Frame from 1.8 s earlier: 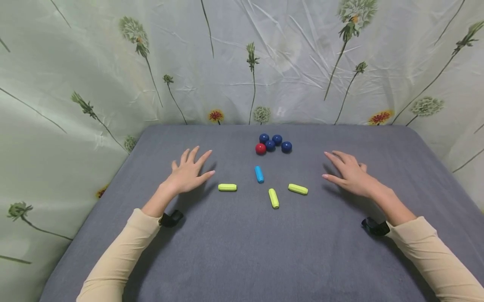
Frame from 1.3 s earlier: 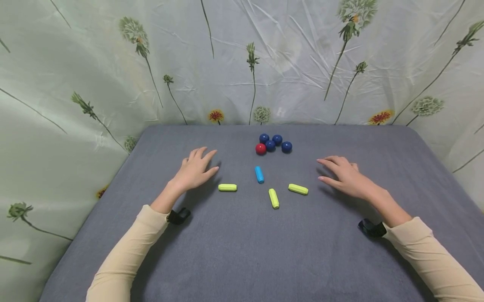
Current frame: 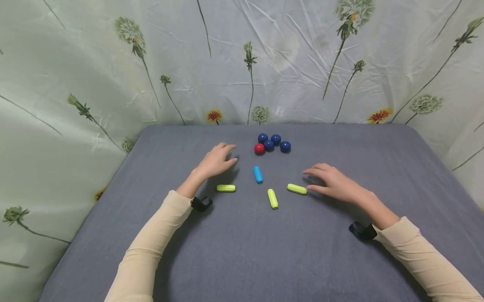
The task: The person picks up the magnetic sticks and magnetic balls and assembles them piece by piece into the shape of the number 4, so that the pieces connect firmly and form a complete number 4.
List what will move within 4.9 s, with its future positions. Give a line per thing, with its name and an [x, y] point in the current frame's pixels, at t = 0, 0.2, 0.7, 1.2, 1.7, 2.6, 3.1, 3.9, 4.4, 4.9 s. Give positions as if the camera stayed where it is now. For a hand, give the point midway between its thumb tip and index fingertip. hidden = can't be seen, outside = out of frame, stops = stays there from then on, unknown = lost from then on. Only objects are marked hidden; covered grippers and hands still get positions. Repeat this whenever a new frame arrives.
red magnetic ball: [259, 148] [259, 148] [259, 148] [259, 148] [261, 148] [257, 152] [254, 154] [252, 157] stops
yellow magnetic stick: [297, 189] [297, 189] [297, 189] [297, 189] [296, 188] [295, 185] [291, 178] [280, 167] [271, 162] [265, 160]
left hand: [234, 153] [238, 152] [247, 148] [257, 148] [261, 147] [257, 151] [254, 153] [252, 156] stops
right hand: [304, 182] [303, 182] [298, 184] [294, 187] [292, 190] [293, 188] [289, 180] [276, 170] [267, 164] [261, 162]

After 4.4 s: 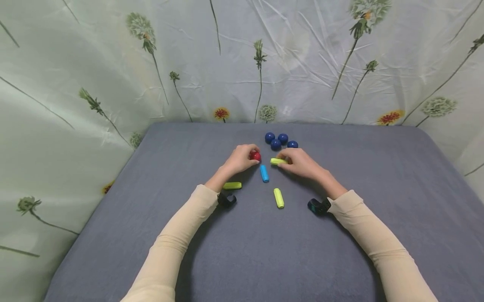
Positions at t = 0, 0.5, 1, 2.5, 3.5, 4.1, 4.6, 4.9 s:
yellow magnetic stick: [278, 161] [273, 160] [269, 159] stops
dark blue magnetic ball: [293, 145] [293, 145] [293, 145] [293, 146] [293, 147] [291, 154] [289, 156] [285, 157]
right hand: [275, 163] [269, 161] [266, 159] [289, 143] [289, 146] [288, 154] [285, 156] [281, 159]

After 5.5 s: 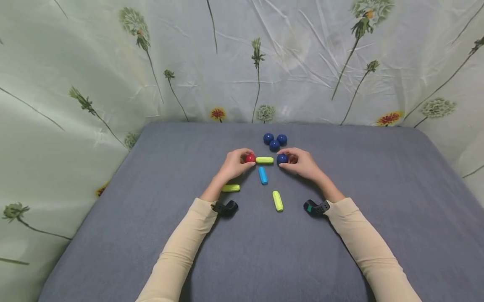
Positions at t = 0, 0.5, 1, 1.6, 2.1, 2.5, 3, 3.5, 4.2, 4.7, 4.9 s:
red magnetic ball: [250, 159] [251, 159] [250, 157] [250, 153] [248, 147] [247, 143] [247, 140] [247, 139] [250, 139] stops
yellow magnetic stick: [265, 160] [264, 160] [264, 158] [263, 156] [259, 153] [255, 152] [252, 150] stops
dark blue magnetic ball: [282, 159] [281, 159] [279, 158] [277, 157] [271, 158] [264, 159] [256, 159] [254, 160] stops
right hand: [277, 160] [276, 160] [274, 160] [272, 158] [270, 158] [267, 160] [261, 164] [259, 167] [261, 176] stops

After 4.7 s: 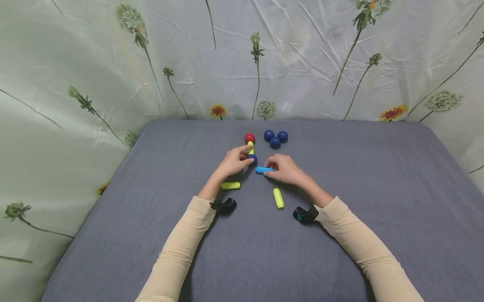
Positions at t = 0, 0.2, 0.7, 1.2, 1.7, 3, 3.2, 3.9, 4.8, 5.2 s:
left hand: [251, 152] [251, 153] [250, 154] [250, 156] [251, 157] [252, 162] [253, 161] [257, 167] stops
right hand: [263, 172] [264, 171] [264, 166] [264, 164] [263, 164] [263, 165] [264, 165] [264, 166] [272, 163] [276, 153]

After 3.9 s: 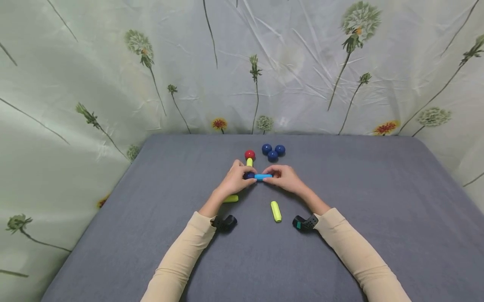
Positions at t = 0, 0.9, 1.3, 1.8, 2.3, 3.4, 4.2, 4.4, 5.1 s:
dark blue magnetic ball: [273, 156] [273, 156] [273, 156] [272, 156] [272, 156] [279, 170] [278, 177] stops
right hand: [262, 178] [269, 175] [273, 165] [268, 156] [267, 157] [276, 172] [274, 178] stops

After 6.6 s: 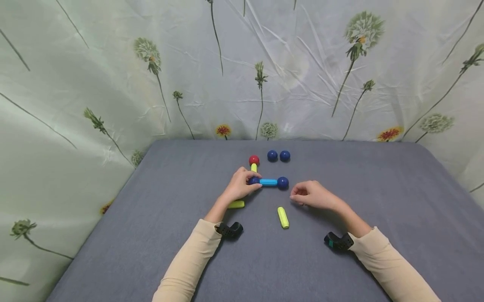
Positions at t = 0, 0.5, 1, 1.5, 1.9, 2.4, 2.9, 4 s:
yellow magnetic stick: [283, 217] [283, 217] [283, 216] [282, 212] [283, 210] [290, 206] [298, 198] [302, 183]
right hand: [290, 200] [286, 212] [280, 219] [282, 217] [283, 215] [286, 206] [294, 197] [300, 179]

